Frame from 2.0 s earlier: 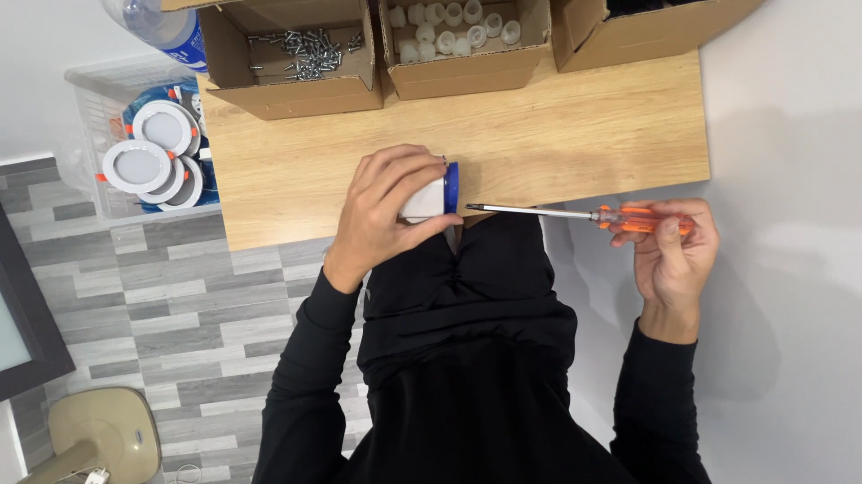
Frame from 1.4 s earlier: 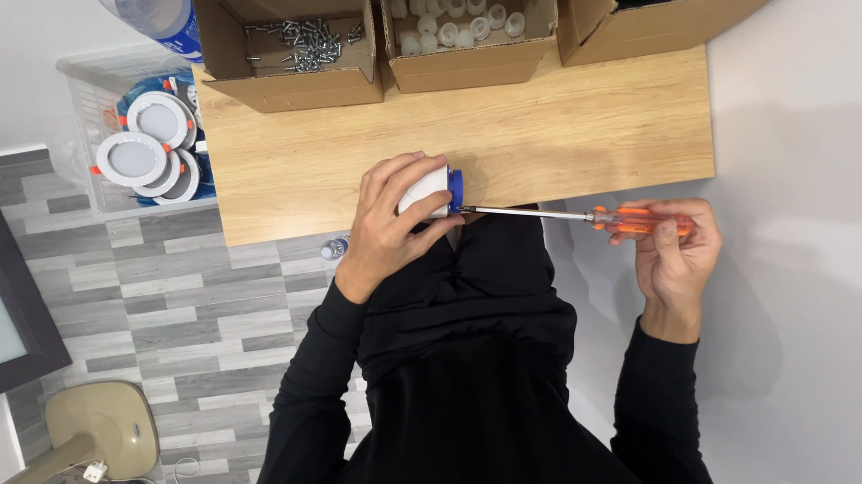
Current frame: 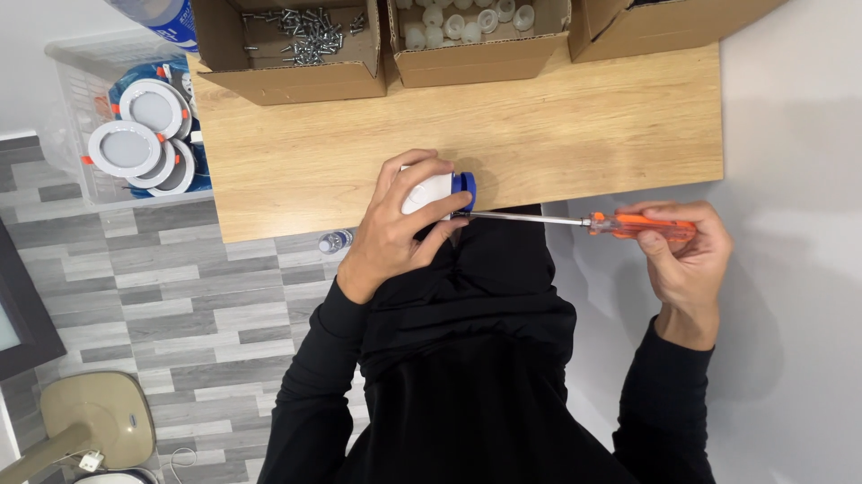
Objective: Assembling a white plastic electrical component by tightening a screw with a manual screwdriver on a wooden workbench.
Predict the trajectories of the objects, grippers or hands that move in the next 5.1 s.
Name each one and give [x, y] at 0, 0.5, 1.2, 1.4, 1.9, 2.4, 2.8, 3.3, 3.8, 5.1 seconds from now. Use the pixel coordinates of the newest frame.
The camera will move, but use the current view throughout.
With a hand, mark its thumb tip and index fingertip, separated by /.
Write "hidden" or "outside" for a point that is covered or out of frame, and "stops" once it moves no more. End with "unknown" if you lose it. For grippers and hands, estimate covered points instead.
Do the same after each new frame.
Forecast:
right hand: [646, 233]/[654, 218] [639, 247]/[633, 207] [646, 248]/[630, 213] [635, 217]/[625, 220] [651, 208]/[621, 213] [637, 239]/[652, 224] [635, 217]/[629, 212] [652, 216]/[633, 199] [622, 243]/[645, 224] [627, 240]/[646, 225]

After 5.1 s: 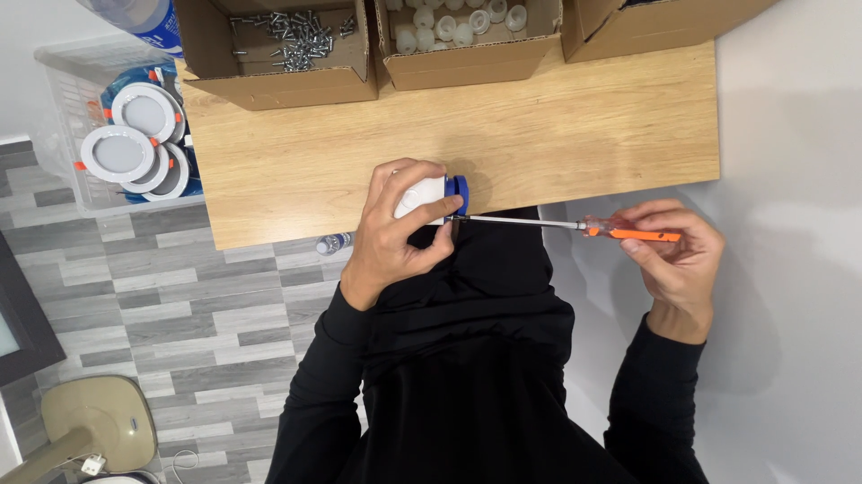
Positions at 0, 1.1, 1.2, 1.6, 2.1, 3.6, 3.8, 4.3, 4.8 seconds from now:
orange-handled screwdriver: [575, 225] [589, 233] [590, 233] [597, 234] [599, 236] [600, 231] [596, 221] [588, 220] [585, 222]
small metal screw: [453, 218] [456, 218] [457, 218] [405, 150] [307, 22] hidden hidden hidden hidden
left hand: [450, 214]/[459, 201] [459, 212]/[458, 206] [461, 214]/[456, 208] [431, 198]/[421, 193] [307, 14]/[272, 52] [465, 226]/[445, 187] [464, 223]/[448, 193] [460, 220]/[454, 192] [459, 220]/[458, 196]
right hand: [624, 243]/[642, 227] [638, 256]/[654, 247] [642, 257]/[657, 248] [658, 255]/[672, 247] [662, 259]/[675, 249] [695, 234]/[681, 228] [688, 232]/[677, 221] [672, 230]/[666, 218] [665, 230]/[660, 218]

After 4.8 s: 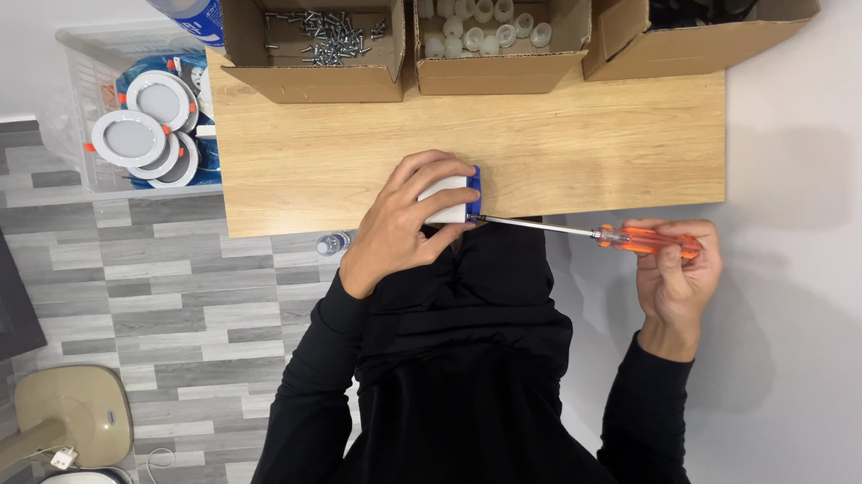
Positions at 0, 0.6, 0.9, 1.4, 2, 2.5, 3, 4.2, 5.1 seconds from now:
right hand: [671, 245]/[665, 234] [652, 234]/[651, 231] [643, 247]/[657, 234] [641, 241]/[646, 229] [641, 224]/[630, 225] [652, 221]/[631, 218] [625, 249]/[644, 231] [634, 245]/[648, 235] [630, 246]/[656, 237]

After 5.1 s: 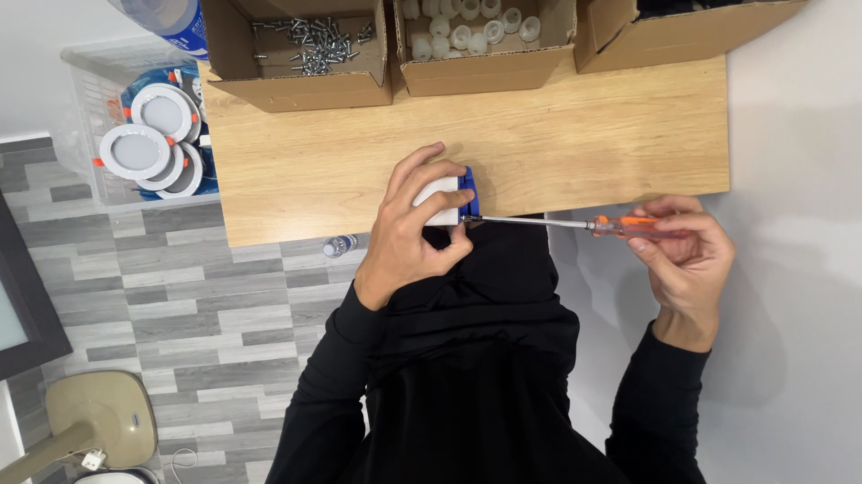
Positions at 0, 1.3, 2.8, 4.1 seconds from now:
orange-handled screwdriver: [586, 225] [591, 227] [603, 173] [555, 137]
white electrical component with blue cap: [444, 198] [450, 201] [445, 207] [456, 175]
left hand: [457, 220]/[469, 202] [463, 222]/[475, 205] [334, 39]/[308, 50] [477, 209]/[481, 146]
right hand: [633, 241]/[659, 231] [647, 239]/[656, 230] [649, 196]/[667, 196] [580, 158]/[593, 150]

